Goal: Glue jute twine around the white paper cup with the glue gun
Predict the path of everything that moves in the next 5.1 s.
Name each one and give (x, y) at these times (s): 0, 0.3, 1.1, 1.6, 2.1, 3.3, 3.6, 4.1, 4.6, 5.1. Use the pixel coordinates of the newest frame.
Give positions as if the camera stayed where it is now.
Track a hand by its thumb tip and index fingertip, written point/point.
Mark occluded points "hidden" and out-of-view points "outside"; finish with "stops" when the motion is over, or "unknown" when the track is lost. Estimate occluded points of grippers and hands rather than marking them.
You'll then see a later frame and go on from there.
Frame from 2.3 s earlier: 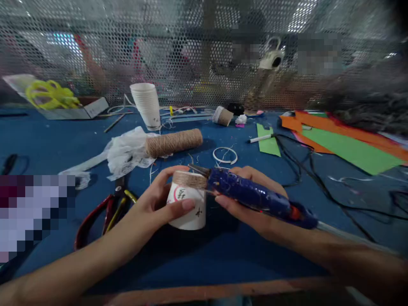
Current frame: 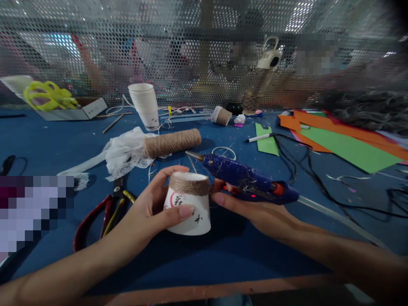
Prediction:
white paper cup with jute twine band: (188, 204) (187, 204) (188, 204) (190, 206) (189, 208) (189, 207) (188, 206) (185, 207) (179, 203) (180, 208)
blue hot glue gun: (247, 180) (247, 180) (249, 178) (248, 177) (247, 178) (246, 179) (246, 179) (249, 189) (250, 194) (252, 184)
left hand: (196, 203)/(186, 173) (195, 201)/(187, 173) (195, 206)/(186, 176) (196, 204)/(185, 181) (194, 207)/(184, 185) (192, 207)/(186, 185) (192, 208)/(186, 185) (201, 208)/(188, 171) (195, 204)/(187, 173) (190, 209)/(198, 177)
right hand: (212, 196)/(216, 190) (211, 195)/(216, 189) (212, 189)/(217, 190) (213, 188)/(218, 189) (213, 188)/(218, 191) (214, 189)/(218, 190) (213, 191)/(215, 187) (212, 198)/(218, 195) (215, 201)/(219, 199) (219, 194)/(218, 191)

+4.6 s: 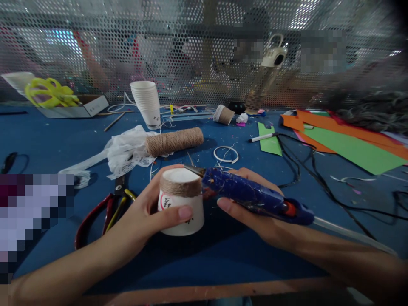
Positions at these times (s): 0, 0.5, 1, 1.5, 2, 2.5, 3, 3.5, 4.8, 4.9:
blue hot glue gun: (254, 195) (256, 185) (275, 207) (264, 194) (269, 206) (268, 212) (266, 216) stops
left hand: (198, 204)/(190, 172) (193, 209)/(201, 177) (190, 201)/(198, 177) (190, 193)/(188, 168) (187, 194)/(188, 168) (186, 196)/(184, 166) (188, 195)/(183, 166) (187, 194)/(183, 165) (187, 193)/(180, 164) (187, 193)/(180, 164)
right hand: (218, 201)/(222, 199) (222, 194)/(221, 191) (228, 203)/(225, 206) (222, 201)/(227, 198) (231, 207)/(247, 213) (236, 211)/(254, 214) stops

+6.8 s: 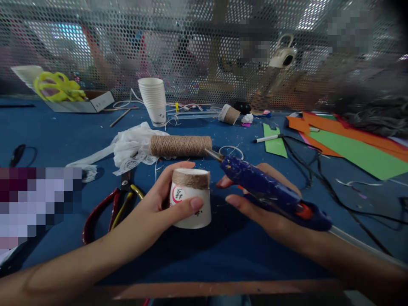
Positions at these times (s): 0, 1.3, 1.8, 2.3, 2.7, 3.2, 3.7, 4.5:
white paper cup with jute twine band: (191, 198) (194, 205) (196, 205) (198, 206) (198, 205) (196, 206) (189, 198) (181, 194)
blue hot glue gun: (270, 190) (272, 179) (263, 178) (259, 178) (258, 178) (259, 178) (267, 193) (280, 206)
left hand: (202, 195)/(194, 168) (207, 199)/(192, 181) (209, 202)/(191, 181) (210, 205)/(193, 184) (213, 209)/(193, 186) (207, 202)/(200, 173) (200, 194)/(193, 162) (189, 188)/(188, 165)
right hand: (224, 197)/(228, 188) (224, 191)/(233, 190) (221, 191)/(229, 194) (219, 192)/(230, 190) (220, 193)/(227, 189) (222, 191)/(230, 189) (224, 202)/(234, 194) (244, 203)/(270, 212)

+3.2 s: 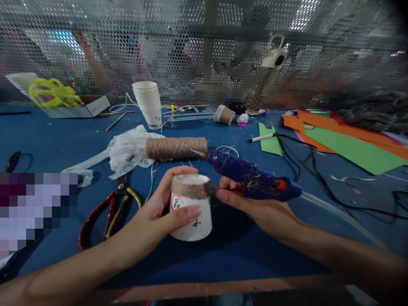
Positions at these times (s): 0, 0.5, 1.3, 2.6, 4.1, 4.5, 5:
white paper cup with jute twine band: (191, 207) (184, 199) (176, 196) (177, 193) stops
blue hot glue gun: (252, 178) (260, 192) (273, 204) (268, 208) (271, 208) (272, 206) (271, 210)
left hand: (200, 203)/(195, 174) (194, 195)/(188, 163) (182, 189)/(183, 167) (186, 190)/(185, 166) (182, 187)/(184, 165) (181, 186)/(183, 162) (187, 187)/(187, 163)
right hand: (216, 192)/(224, 189) (218, 203)/(228, 194) (239, 203)/(263, 210) (238, 204)/(265, 209) (240, 202)/(266, 209) (240, 201)/(268, 207) (241, 204)/(266, 210)

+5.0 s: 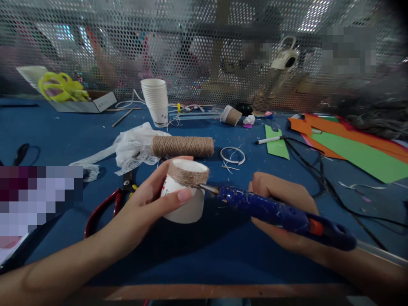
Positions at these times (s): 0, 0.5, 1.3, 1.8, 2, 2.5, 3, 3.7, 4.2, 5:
white paper cup with jute twine band: (185, 191) (183, 188) (198, 199) (197, 202) (197, 204) (200, 205) (200, 204) (202, 206) stops
blue hot glue gun: (280, 214) (290, 203) (263, 194) (268, 180) (264, 179) (262, 178) (266, 177) (262, 176) (259, 177) (257, 177)
left hand: (195, 186)/(195, 162) (190, 180)/(193, 165) (204, 189)/(198, 171) (207, 191)/(200, 180) (207, 194)/(197, 181) (205, 196)/(197, 180) (206, 196)/(197, 181) (207, 199)/(198, 184) (209, 201)/(199, 186) (210, 202)/(199, 186)
right hand: (248, 206)/(275, 214) (250, 197)/(271, 208) (221, 203)/(234, 193) (225, 191)/(231, 189) (225, 190)/(228, 191) (225, 191)/(226, 189) (225, 188)/(229, 192) (225, 188)/(231, 191) (223, 191)/(225, 189) (222, 191)/(222, 187)

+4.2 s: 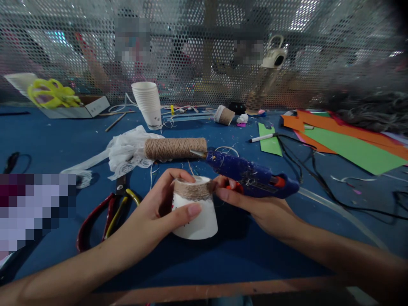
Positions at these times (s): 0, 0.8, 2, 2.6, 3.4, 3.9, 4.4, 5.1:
white paper cup with jute twine band: (194, 207) (195, 207) (188, 203) (190, 207) (185, 199) (176, 191) stops
blue hot glue gun: (250, 176) (248, 176) (247, 179) (245, 184) (255, 190) (267, 200) stops
left hand: (200, 202)/(191, 188) (201, 203)/(191, 188) (200, 198)/(192, 171) (197, 199)/(196, 173) (192, 188)/(193, 170) (177, 178)/(181, 164) (175, 176)/(181, 162) (176, 179)/(179, 161)
right hand: (215, 191)/(218, 189) (214, 191)/(215, 187) (214, 193)/(221, 191) (214, 198)/(223, 193) (217, 199)/(218, 195) (231, 202)/(248, 207) (237, 203)/(256, 207) (236, 203)/(258, 207)

